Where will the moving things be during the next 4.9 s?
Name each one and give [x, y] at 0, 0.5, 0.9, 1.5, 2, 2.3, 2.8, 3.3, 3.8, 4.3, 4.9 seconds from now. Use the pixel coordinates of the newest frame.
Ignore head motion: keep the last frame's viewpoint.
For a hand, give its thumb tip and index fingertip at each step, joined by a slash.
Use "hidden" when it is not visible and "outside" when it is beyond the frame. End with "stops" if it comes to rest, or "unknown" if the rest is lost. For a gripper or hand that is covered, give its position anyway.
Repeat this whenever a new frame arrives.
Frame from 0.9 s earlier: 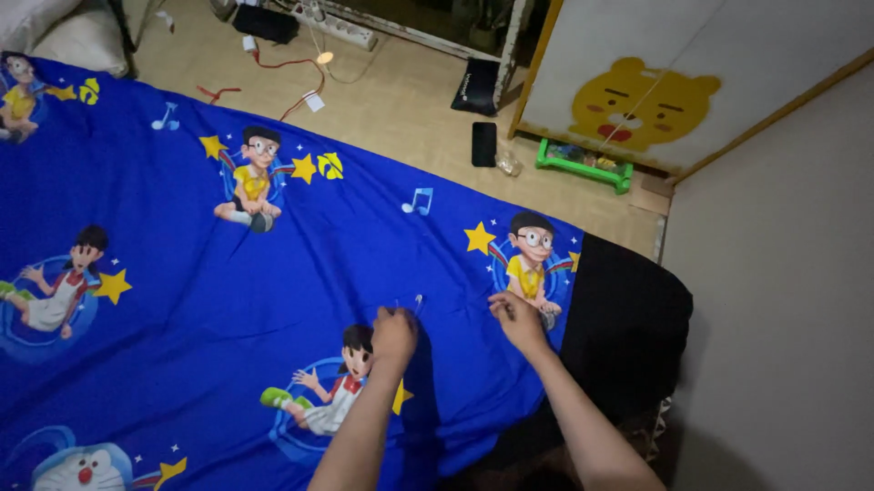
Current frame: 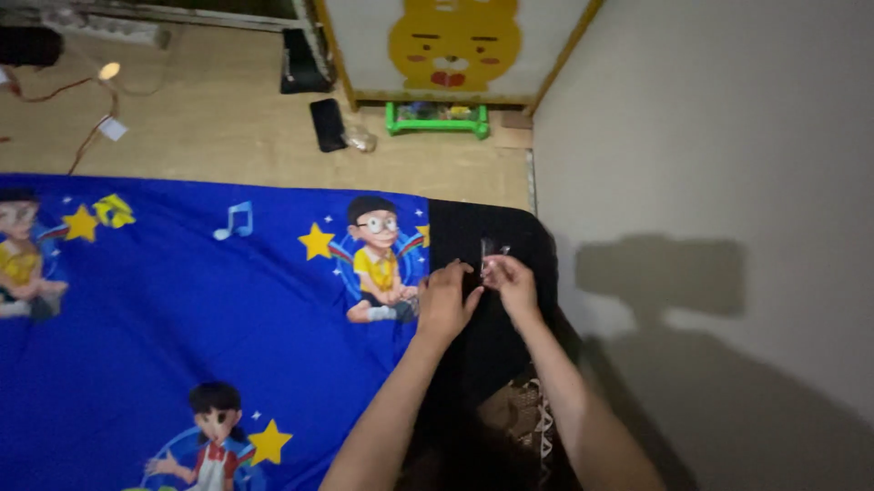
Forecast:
silver safety pin: [485, 258] [514, 255] [534, 254] [537, 242] [532, 242] [527, 238] [530, 245] [531, 244] [533, 249] [527, 238] [520, 226]
left hand: [478, 289]/[467, 268] [507, 283]/[513, 238] [505, 287]/[513, 226] [504, 283]/[507, 221] [504, 282]/[507, 220] [504, 283]/[507, 219] [504, 284]/[506, 219] [507, 283]/[505, 215] [504, 283]/[496, 216] stops
right hand: [493, 262]/[485, 259] [549, 240]/[538, 242] [546, 250]/[545, 236] [551, 256]/[549, 252] [540, 254]/[543, 255] [532, 252]/[536, 253] [540, 259]/[539, 256] [532, 253]/[536, 255] [530, 255]/[540, 256] [525, 247]/[534, 248] [522, 239]/[525, 234]

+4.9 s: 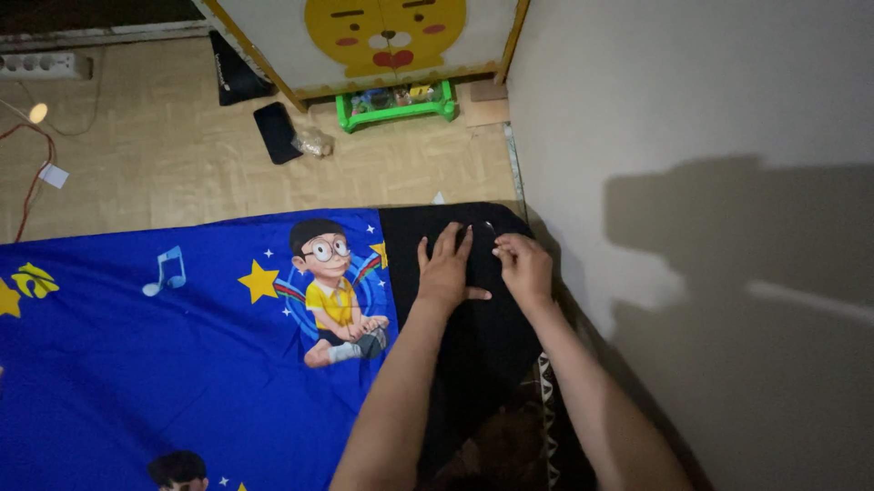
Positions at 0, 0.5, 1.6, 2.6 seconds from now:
left hand: [485, 299]/[468, 229] [490, 289]/[472, 229] [490, 291]/[473, 232] [434, 357]/[426, 298]
right hand: [496, 247]/[499, 241] [503, 244]/[494, 225] [495, 242]/[486, 226] [501, 272]/[493, 235]

